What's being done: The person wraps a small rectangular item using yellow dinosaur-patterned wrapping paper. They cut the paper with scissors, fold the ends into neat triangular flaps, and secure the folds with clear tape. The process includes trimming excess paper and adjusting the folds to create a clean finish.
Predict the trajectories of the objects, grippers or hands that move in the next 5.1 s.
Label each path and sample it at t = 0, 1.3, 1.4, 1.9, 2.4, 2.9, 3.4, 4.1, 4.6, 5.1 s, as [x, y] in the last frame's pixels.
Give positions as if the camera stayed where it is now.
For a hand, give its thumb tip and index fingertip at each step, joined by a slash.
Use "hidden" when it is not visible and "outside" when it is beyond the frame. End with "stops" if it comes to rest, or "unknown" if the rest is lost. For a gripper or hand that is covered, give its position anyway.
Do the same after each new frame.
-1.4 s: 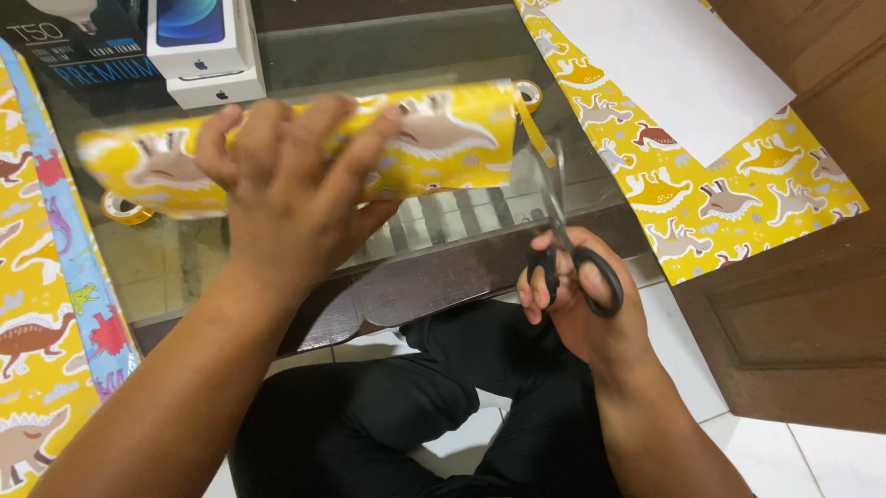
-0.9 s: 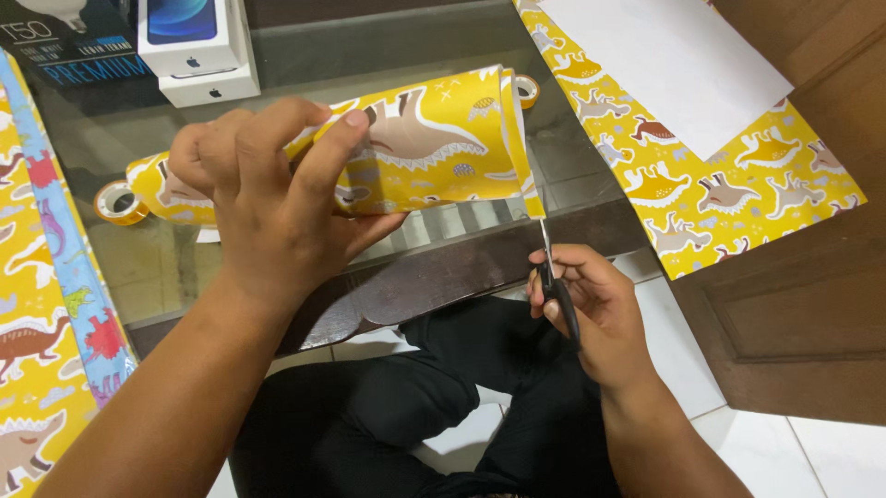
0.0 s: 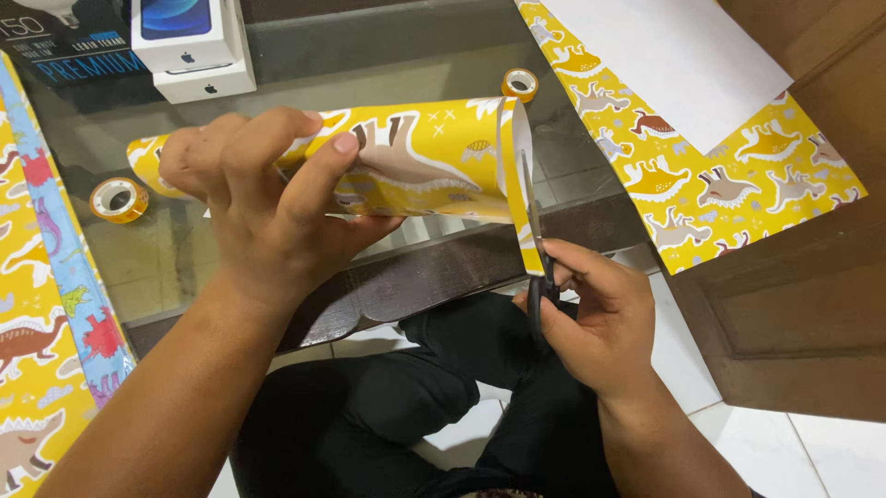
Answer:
item wrapped in yellow dinosaur paper: [343, 163] [366, 168] [366, 167] [376, 173] [380, 175] [381, 177] [379, 190] [372, 189] [358, 180] [333, 187]
black-handled scissors: [536, 246] [539, 246] [538, 245] [535, 239] [534, 231] [527, 221] [530, 207] [542, 192] [535, 173] [523, 159]
thin strip of wrapping paper: [514, 194] [525, 196] [522, 200] [521, 201] [528, 203] [535, 187] [536, 186] [548, 175] [543, 173] [491, 178]
left hand: [375, 204]/[341, 153] [414, 235]/[377, 126] [423, 235]/[380, 119] [427, 241]/[383, 117] [423, 240]/[394, 122] [417, 241]/[397, 120] [408, 254]/[394, 132] [390, 254]/[387, 125] [376, 251]/[379, 124] [380, 241]/[370, 141]
right hand: [533, 299]/[540, 246] [526, 278]/[539, 226] [526, 276]/[540, 224] [518, 266]/[539, 217] [524, 259]/[543, 205] [526, 255]/[540, 207] [514, 251]/[535, 197] [521, 239]/[535, 178] [537, 214]/[537, 160] [534, 184]/[521, 157]

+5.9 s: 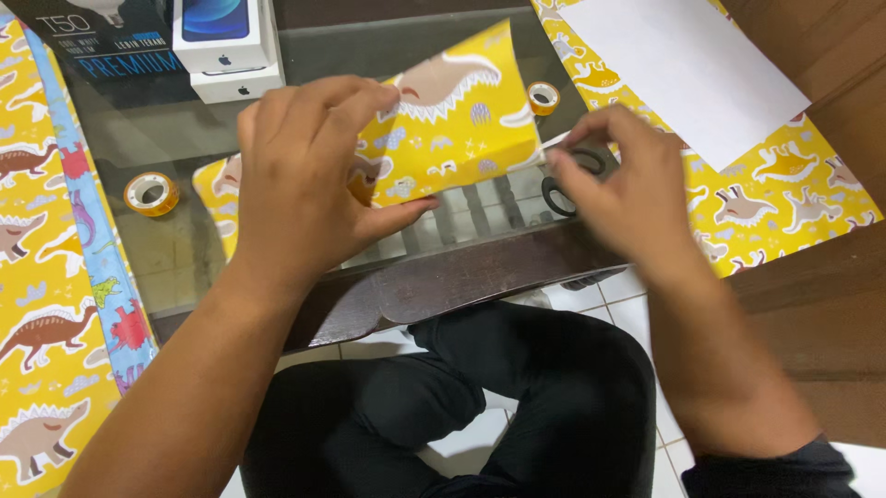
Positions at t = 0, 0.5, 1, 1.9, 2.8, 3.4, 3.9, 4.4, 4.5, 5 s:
item wrapped in yellow dinosaur paper: [381, 145] [414, 65] [397, 80] [426, 102] [417, 113] [421, 153] [423, 203] [421, 197] [422, 197] [415, 119]
thin strip of wrapping paper: [554, 142] [560, 131] [568, 118] stops
left hand: [420, 204]/[388, 97] [482, 148]/outside outside [359, 51]/outside [364, 54]/outside [394, 83]/[400, 32] [425, 125]/[446, 87] [420, 124]/[439, 83] [420, 123]/[439, 83] [377, 61]/[373, 6]
right hand: [557, 158]/[578, 139] [441, 196]/[510, 143] [433, 10]/outside [449, 38]/outside [445, 72]/[439, 6] outside [523, 85]/[498, 87] [516, 98]/[493, 93] [519, 102]/[498, 95] [483, 29]/outside

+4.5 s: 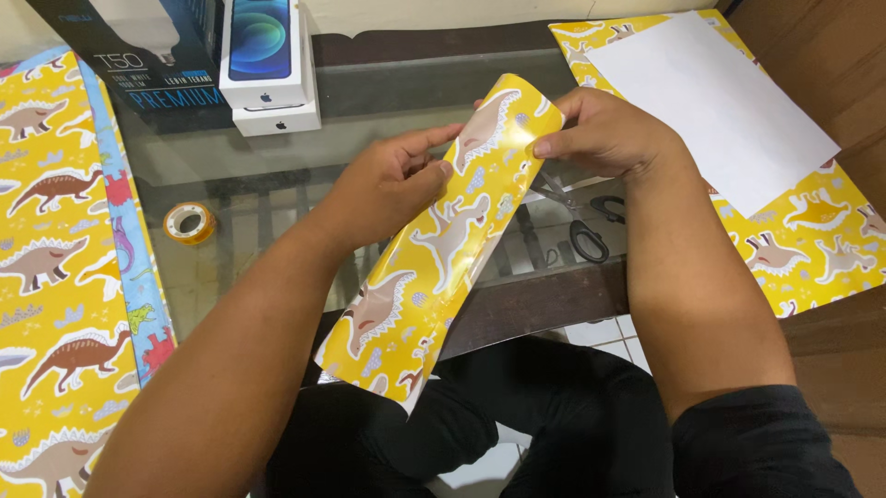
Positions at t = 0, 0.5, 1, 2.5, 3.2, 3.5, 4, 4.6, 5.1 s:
item wrapped in yellow dinosaur paper: [446, 238] [443, 166] [436, 158] [464, 168] [468, 176] [487, 176] [488, 176] [468, 197] [458, 200]
left hand: [448, 170]/[466, 130] [409, 113]/[406, 61] [394, 102]/[381, 45] [414, 111]/[404, 60] [407, 121]/[418, 70] [430, 134]/[421, 93] [426, 129]/[431, 95] [413, 137]/[426, 125] [389, 128]/[407, 143]
right hand: [543, 148]/[521, 140] [511, 82]/[513, 52] [468, 120]/[465, 61] [489, 103]/[443, 108] [489, 115]/[441, 97] [504, 110]/[453, 109] [500, 110]/[450, 100] [466, 152]/[443, 119] [457, 165]/[437, 129]

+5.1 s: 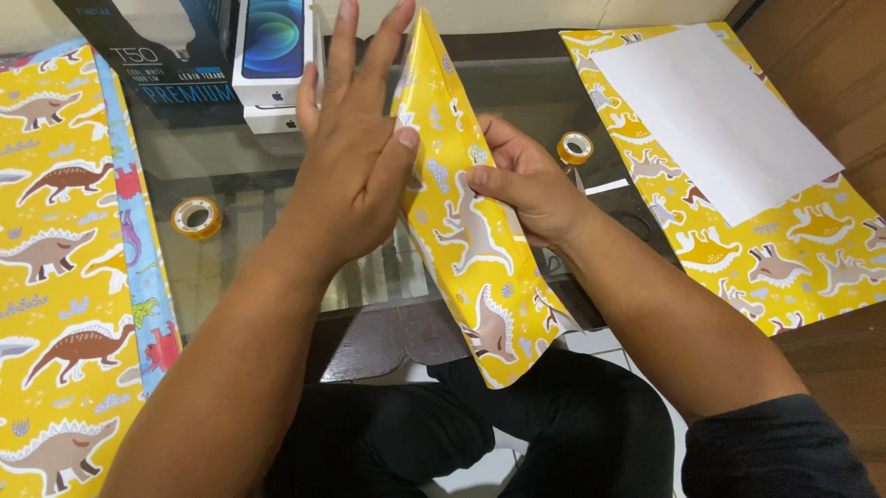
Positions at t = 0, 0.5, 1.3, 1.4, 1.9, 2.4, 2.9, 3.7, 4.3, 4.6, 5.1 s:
item wrapped in yellow dinosaur paper: [471, 208] [474, 202] [494, 217] [489, 232] [479, 258] [515, 109] [477, 69] [436, 99] [426, 107] stops
left hand: [407, 136]/[423, 150] [415, 118]/[440, 126] [395, 149]/[412, 142] [392, 141]/[406, 130] [393, 142]/[414, 140] [374, 98]/[365, 47] [428, 119]/[395, 80] [415, 124]/[410, 69] [412, 118]/[406, 68] [417, 121]/[397, 54] [384, 115]/[388, 56]
right hand: [471, 173]/[452, 137] [475, 161]/[460, 129] [480, 153]/[431, 175] [476, 161]/[422, 174] [481, 165]/[413, 172] [559, 125]/outside [443, 133]/[499, 11] [399, 165]/[463, 64] [392, 179]/[444, 73] [387, 179]/[433, 81] [394, 175]/[436, 74]

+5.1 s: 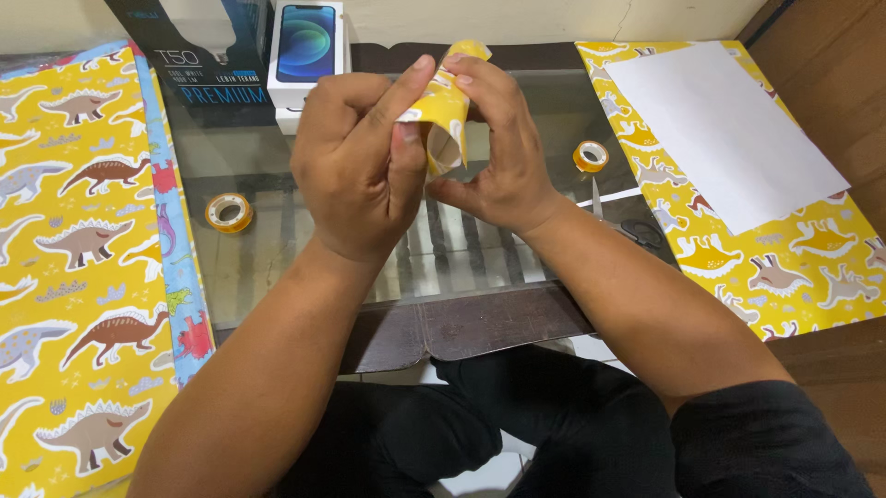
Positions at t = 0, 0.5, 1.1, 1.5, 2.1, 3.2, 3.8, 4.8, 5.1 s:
item wrapped in yellow dinosaur paper: [446, 108] [448, 107] [495, 86] [486, 85] [475, 91] [494, 65] [519, 76] [466, 92] [512, 75]
left hand: [413, 114]/[420, 60] [417, 110]/[423, 56] [515, 156]/[472, 120] [481, 132]/[464, 141] [499, 154]/[486, 115] [468, 125]/[459, 117] [468, 150]/[449, 118] [474, 130]/[434, 113] [467, 121]/[457, 82]
right hand: [414, 175]/[461, 79] [420, 166]/[461, 81] [438, 134]/[527, 50] [437, 133]/[513, 52] [456, 133]/[515, 56] [440, 118]/[520, 49] [444, 138]/[512, 61] [419, 164]/[494, 67] [446, 142]/[514, 51]

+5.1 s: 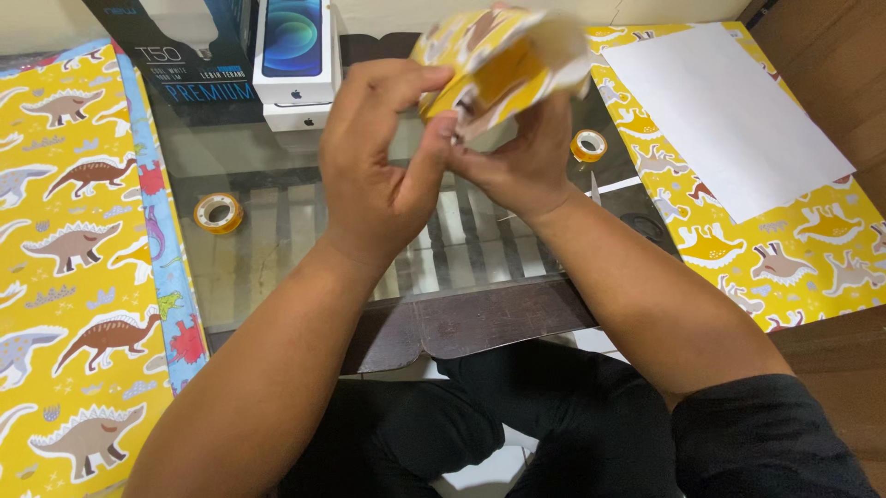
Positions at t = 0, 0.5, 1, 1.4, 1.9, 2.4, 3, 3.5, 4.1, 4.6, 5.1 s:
item wrapped in yellow dinosaur paper: [498, 69] [508, 135] [440, 159] [448, 167] [461, 171] [464, 171] [463, 177] [465, 177] [442, 180] [450, 183] [491, 440]
left hand: [453, 118]/[440, 78] [448, 127]/[441, 78] [405, 84]/[392, 51] [428, 105]/[395, 56] [438, 112]/[406, 32] [440, 116]/[418, 40] [435, 120]/[430, 51] [441, 120]/[422, 40] [419, 99]/[429, 37] [444, 118]/[469, 23] [477, 439]/[481, 346]
right hand: [435, 140]/[500, 45] [575, 73]/[512, 22] [501, 84]/[480, 41] [476, 106]/[467, 62] [480, 103]/[467, 80] [484, 105]/[469, 78] [485, 106]/[462, 79] [494, 86]/[466, 75] [548, 64]/[498, 48] [546, 36]/outside [528, 375]/[512, 341]

